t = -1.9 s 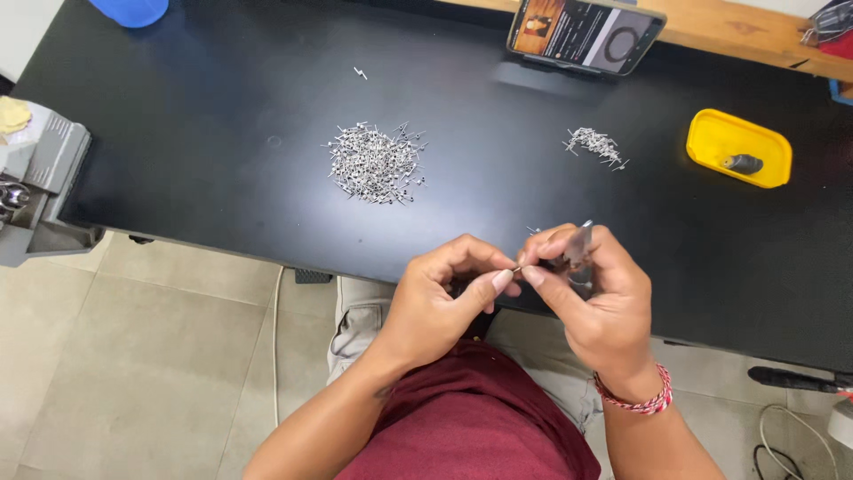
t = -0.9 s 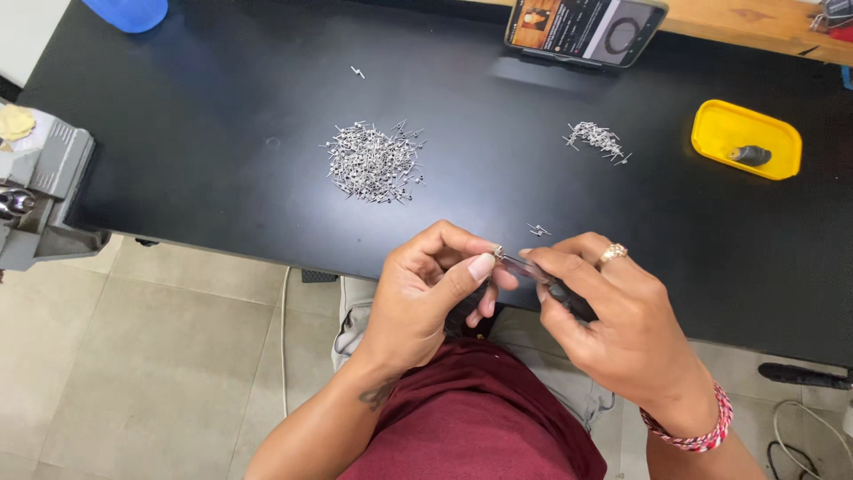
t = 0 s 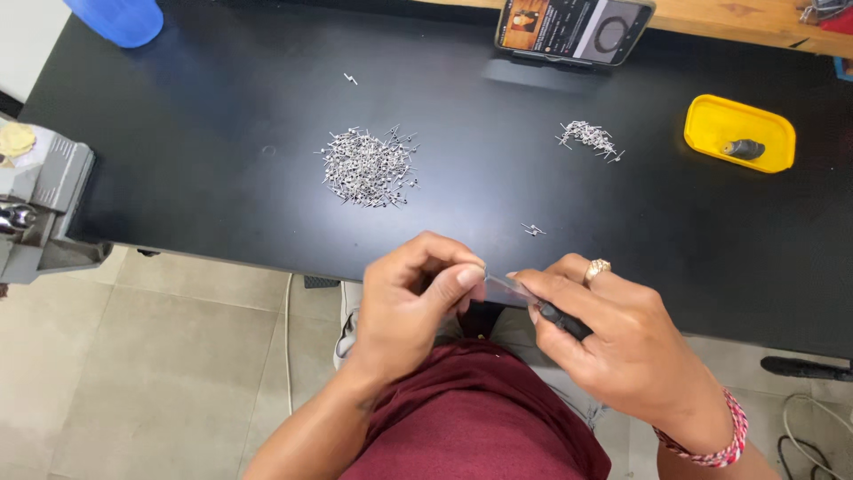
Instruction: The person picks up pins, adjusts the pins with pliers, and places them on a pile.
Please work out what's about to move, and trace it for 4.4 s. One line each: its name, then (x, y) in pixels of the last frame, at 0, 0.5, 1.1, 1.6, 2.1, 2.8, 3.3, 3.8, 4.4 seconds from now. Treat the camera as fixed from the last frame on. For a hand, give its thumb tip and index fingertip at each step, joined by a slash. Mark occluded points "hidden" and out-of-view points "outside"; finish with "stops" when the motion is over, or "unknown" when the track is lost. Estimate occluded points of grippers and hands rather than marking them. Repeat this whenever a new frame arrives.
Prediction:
black-handled flat pliers: (538, 304) (551, 308) (549, 299) (534, 332) (522, 336) (549, 253) (543, 254) (598, 252) (603, 268)
black pin vise with thin metal tip: (437, 277) (461, 302) (431, 291) (424, 316) (418, 326) (327, 199) (444, 245) (488, 271) (495, 292)
small coiled metal pin: (485, 275) (495, 282) (483, 276) (482, 323) (469, 341) hidden hidden hidden hidden
small coiled metal pin: (532, 231) (532, 231) (532, 231) (532, 231) (532, 231) hidden hidden (541, 260) (541, 267)
left hand: (478, 268)/(475, 274) (488, 301)/(474, 295) (479, 288)/(473, 278) (475, 322)/(467, 320) (469, 337)/(463, 326) (365, 173)/(355, 189) (458, 254)/(472, 225) (531, 267)/(535, 267) (529, 278)/(535, 270)
right hand: (540, 307)/(518, 282) (555, 309)/(524, 287) (553, 297)/(531, 267) (538, 325)/(513, 304) (529, 334)/(511, 306) (550, 250)/(533, 247) (545, 248)/(532, 247) (555, 262)/(569, 255) (571, 282)/(572, 264)

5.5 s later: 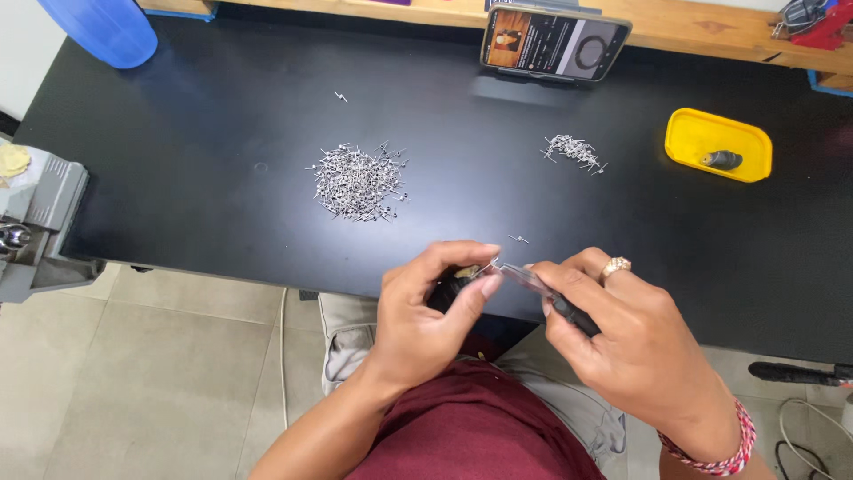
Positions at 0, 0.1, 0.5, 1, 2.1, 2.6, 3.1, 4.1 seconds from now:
black-handled flat pliers: (550, 296) (548, 296) (551, 311) (558, 318) (533, 335) (578, 254) (550, 244) (559, 293)
black pin vise with thin metal tip: (453, 287) (453, 286) (445, 293) (465, 304) (432, 318) (322, 202) (437, 271) (448, 294)
small coiled metal pin: (497, 261) (496, 264) (496, 277) (502, 286) (484, 326) hidden hidden hidden
small coiled metal pin: (518, 239) (518, 239) (518, 239) (518, 239) (518, 239) (518, 239) (506, 242) (479, 248)
left hand: (492, 280)/(491, 252) (506, 286)/(485, 262) (494, 291)/(483, 272) (495, 307)/(485, 300) (478, 328)/(472, 323) (357, 177)/(347, 191) (469, 268)/(479, 249) (462, 258)/(462, 242)
right hand: (550, 299)/(529, 275) (549, 301)/(529, 275) (557, 313)/(533, 288) (565, 320)/(533, 298) (546, 327)/(516, 309) (573, 262)/(562, 245) (526, 249)/(523, 234) (544, 295)/(536, 280)

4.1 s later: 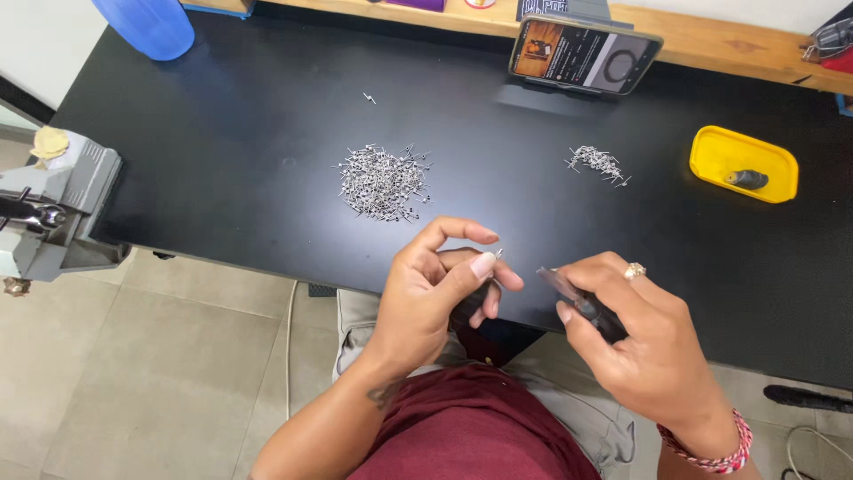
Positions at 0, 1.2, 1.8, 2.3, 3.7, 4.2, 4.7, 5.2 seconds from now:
black-handled flat pliers: (581, 301) (549, 303) (560, 323) (566, 324) (543, 359) (607, 283) (614, 258) (476, 224)
black pin vise with thin metal tip: (471, 296) (455, 287) (463, 314) (478, 325) (430, 342) (335, 189) (375, 228) (374, 230)
small coiled metal pin: (500, 253) (499, 265) (506, 285) (511, 292) (491, 355) hidden hidden hidden
left hand: (487, 262)/(487, 246) (497, 282)/(488, 257) (500, 299)/(494, 298) (499, 292)/(505, 293) (482, 343)/(488, 345) (359, 160)/(350, 192) (391, 209)/(404, 202) (369, 199)/(383, 190)
right hand: (565, 302)/(558, 287) (550, 308)/(531, 282) (561, 326)/(539, 301) (569, 329)/(542, 307) (556, 344)/(534, 327) (597, 288)/(593, 264) (602, 263)/(606, 249) (475, 232)/(462, 223)

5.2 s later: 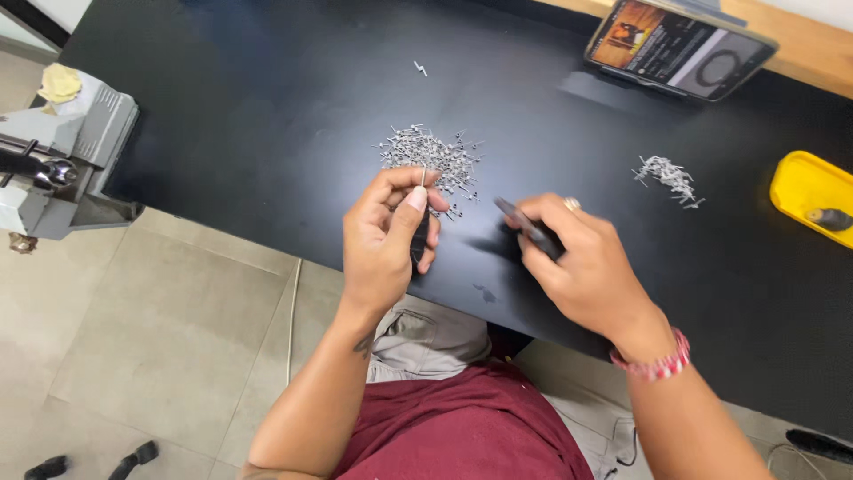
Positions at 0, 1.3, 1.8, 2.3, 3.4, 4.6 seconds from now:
black-handled flat pliers: (530, 231) (536, 204) (616, 232) (648, 272) (597, 324) (596, 356)
black pin vise with thin metal tip: (420, 227) (416, 222) (496, 268) (489, 288) (500, 331) (503, 362)
small coiled metal pin: hidden hidden (550, 253) (556, 280) (542, 292) (543, 318)
left hand: (419, 191)/(435, 182) (441, 203)/(454, 192) (537, 260)/(541, 255) (538, 287)/(543, 277) (526, 293)/(533, 292) (537, 333)/(524, 328)
right hand: (528, 239)/(515, 228) (508, 209)/(506, 194) (555, 260)/(587, 238) (600, 288)/(612, 272) (600, 331)/(582, 302) (603, 363)/(565, 330)

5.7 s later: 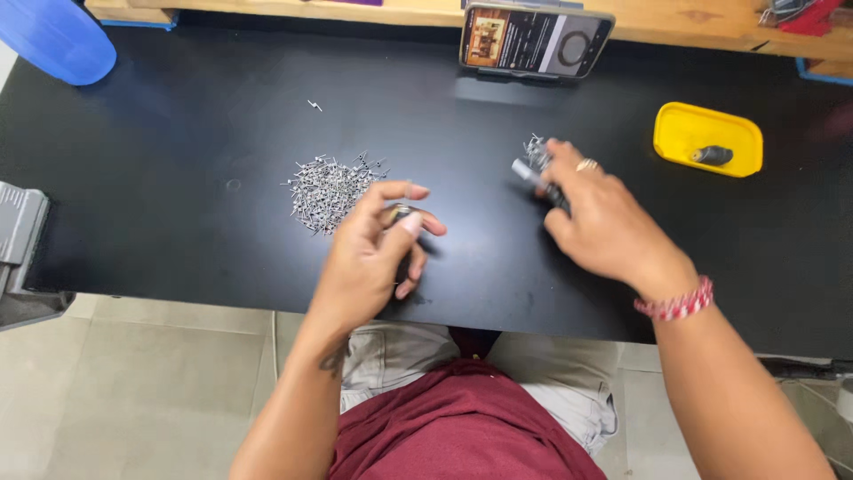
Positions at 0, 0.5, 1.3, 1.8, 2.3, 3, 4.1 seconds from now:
black-handled flat pliers: (542, 185) (541, 151) (544, 259) (504, 251) (600, 285) (601, 268) (612, 255)
black pin vise with thin metal tip: (404, 227) (415, 237) (414, 242) (411, 245) (414, 246) (430, 283) (485, 300)
small pile of metal pins: (538, 152) (535, 191) (524, 241) (525, 251) (527, 263) stops
left hand: (417, 218)/(422, 198) (436, 240)/(444, 221) (436, 242)/(444, 223) (431, 246)/(441, 228) (437, 246)/(445, 230) (432, 247)/(459, 246) (516, 292)/(526, 283)
right hand: (562, 216)/(544, 192) (555, 174)/(529, 161) (562, 288)/(538, 267) (527, 260)/(486, 222) (587, 288)/(575, 279) (567, 265)/(575, 262) (566, 267)/(589, 253)

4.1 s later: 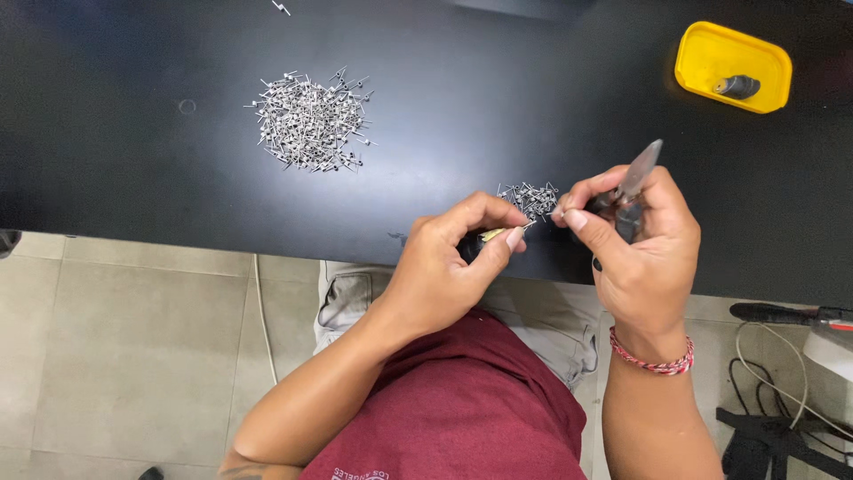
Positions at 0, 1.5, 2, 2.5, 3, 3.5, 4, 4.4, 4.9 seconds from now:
black-handled flat pliers: (622, 195) (620, 203) (649, 178) (590, 167) (590, 169) (601, 206) (591, 209) (531, 227) (528, 241)
black pin vise with thin metal tip: (477, 243) (478, 246) (471, 244) (472, 241) (471, 242) (470, 247) (461, 243) (433, 260) (420, 231)
small coiled metal pin: (554, 213) (550, 225) (581, 184) (566, 199) (550, 215) (533, 232) (519, 226) (482, 199) (484, 211)
left hand: (513, 235)/(523, 225) (518, 238)/(527, 239) (511, 234)/(520, 234) (508, 234)/(521, 232) (508, 232)/(519, 226) (517, 238)/(522, 236) (501, 231)/(512, 224) (460, 212)/(467, 203) (468, 214)/(465, 204)
right hand: (569, 208)/(597, 192) (559, 220)/(599, 185) (622, 193)/(622, 162) (605, 183)/(591, 159) (592, 173)/(586, 168) (545, 226)/(575, 211) (543, 227)/(558, 212) (536, 236)/(517, 199) (524, 239)/(502, 211)

